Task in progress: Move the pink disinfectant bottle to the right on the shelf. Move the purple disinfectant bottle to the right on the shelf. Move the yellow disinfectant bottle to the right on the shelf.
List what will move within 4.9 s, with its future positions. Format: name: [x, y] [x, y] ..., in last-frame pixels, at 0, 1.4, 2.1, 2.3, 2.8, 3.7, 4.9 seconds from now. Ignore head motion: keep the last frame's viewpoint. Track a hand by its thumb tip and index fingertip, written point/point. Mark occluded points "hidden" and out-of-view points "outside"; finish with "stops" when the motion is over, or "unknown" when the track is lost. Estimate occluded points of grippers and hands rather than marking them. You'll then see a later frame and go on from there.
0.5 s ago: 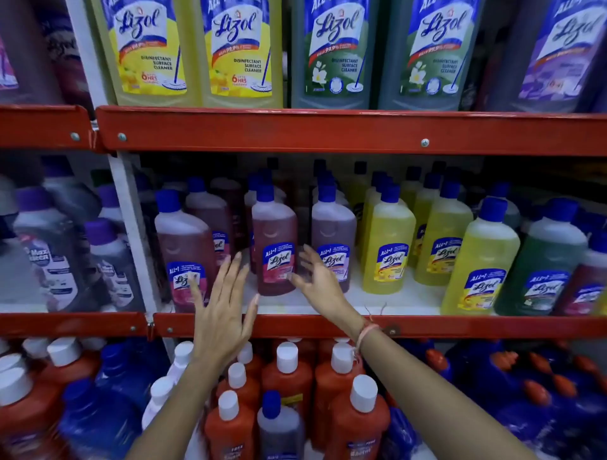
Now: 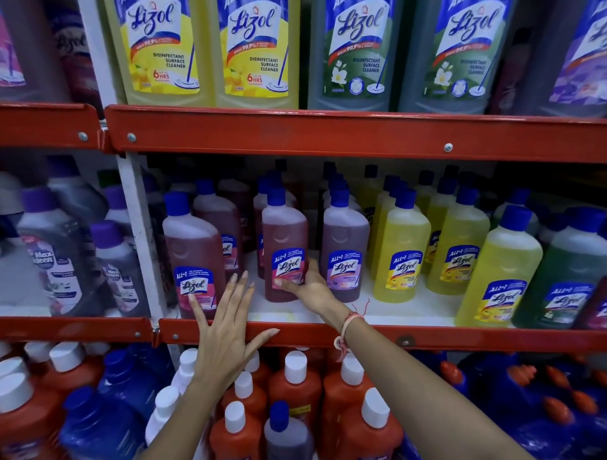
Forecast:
small pink Lizol disinfectant bottle: [285, 248] [283, 266] stops
small purple Lizol disinfectant bottle: [344, 248] [344, 248] [345, 262] [348, 266] stops
small yellow Lizol disinfectant bottle: [402, 250] [402, 250] [402, 250] [402, 250] [402, 250] [406, 263] [418, 271]
left hand: [275, 324]/[250, 283] [273, 326]/[248, 288] [274, 327]/[249, 286] [274, 328]/[249, 288] [273, 328]/[248, 291] [274, 328]/[247, 289] [228, 291]/[252, 287]
right hand: [275, 282]/[300, 260] [345, 284]/[367, 270] [336, 301]/[346, 284] [337, 309]/[346, 291] [358, 318]/[367, 282] [395, 283]/[414, 261] [314, 287]/[313, 274]

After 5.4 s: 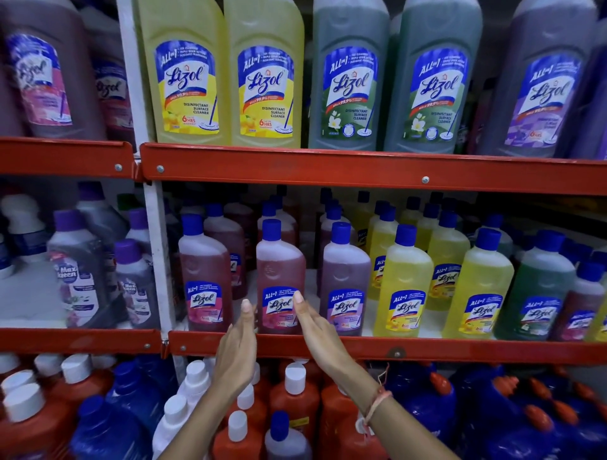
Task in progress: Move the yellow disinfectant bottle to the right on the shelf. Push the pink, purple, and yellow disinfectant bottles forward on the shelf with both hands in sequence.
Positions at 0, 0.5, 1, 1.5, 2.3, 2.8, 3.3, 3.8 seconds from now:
left hand: [243, 303]/[265, 302] [237, 301]/[256, 300] [244, 298]/[260, 298] [318, 301]/[328, 295] [327, 301]/[342, 300] [329, 302]/[334, 296] [385, 308]/[384, 293] [383, 292]/[404, 297]
right hand: [292, 291]/[293, 293] [292, 295]/[282, 295] [295, 298]/[287, 294] [367, 303]/[370, 293] [376, 299]/[365, 292] [374, 301]/[367, 288] [448, 302]/[430, 301] [457, 296]/[429, 296]

